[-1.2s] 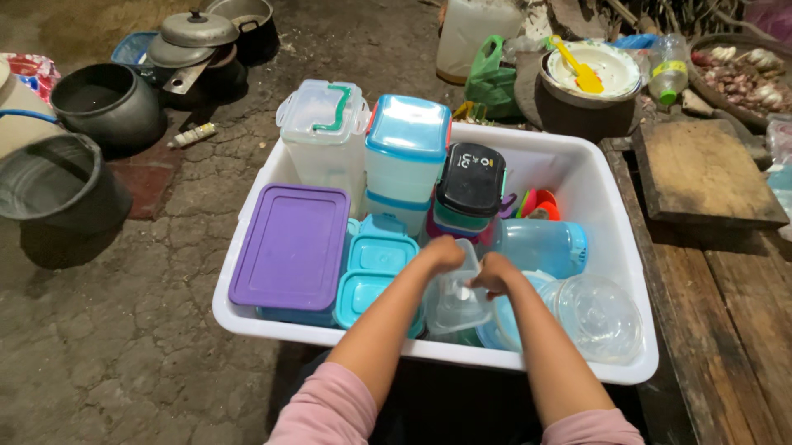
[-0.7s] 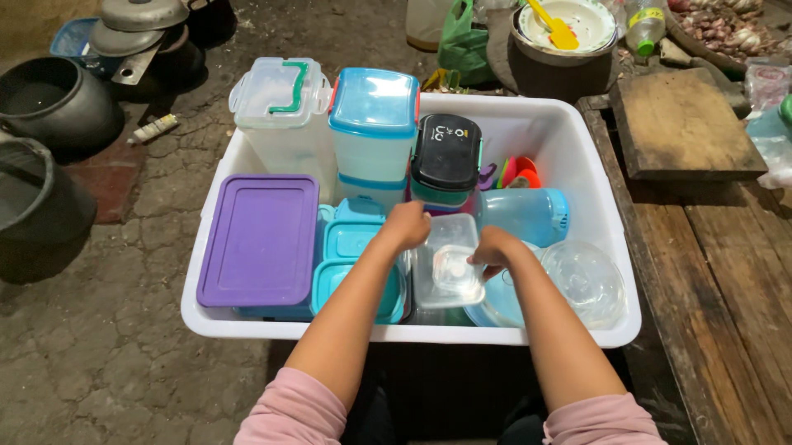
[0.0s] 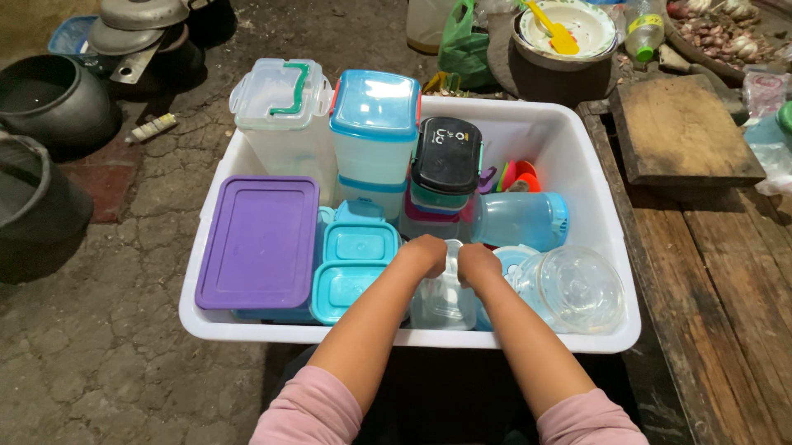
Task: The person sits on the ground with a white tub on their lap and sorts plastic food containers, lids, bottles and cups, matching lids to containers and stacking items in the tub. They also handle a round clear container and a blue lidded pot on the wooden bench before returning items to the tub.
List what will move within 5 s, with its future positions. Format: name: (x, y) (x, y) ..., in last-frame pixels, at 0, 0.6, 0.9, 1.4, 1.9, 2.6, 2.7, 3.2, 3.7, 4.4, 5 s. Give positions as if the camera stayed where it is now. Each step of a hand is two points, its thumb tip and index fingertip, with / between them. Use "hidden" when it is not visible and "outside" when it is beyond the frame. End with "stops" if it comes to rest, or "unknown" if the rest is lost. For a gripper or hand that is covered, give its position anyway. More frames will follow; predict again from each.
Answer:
left hand: (431, 263)/(433, 261) (431, 263)/(435, 253) (436, 251)/(437, 244) (434, 256)/(440, 240) (434, 260)/(435, 253) (437, 264)/(434, 248) (437, 263)/(434, 248) (437, 247)/(436, 239) (433, 244)/(438, 237) (428, 244)/(429, 237) (427, 242)/(425, 235)
right hand: (470, 282)/(469, 271) (467, 304)/(453, 270) (448, 287)/(438, 251) (442, 294)/(436, 262) (442, 300)/(429, 261) (457, 305)/(451, 278) (457, 306)/(451, 280) (455, 264)/(441, 255) (441, 284)/(432, 244) (441, 297)/(437, 246) (436, 302)/(438, 245)

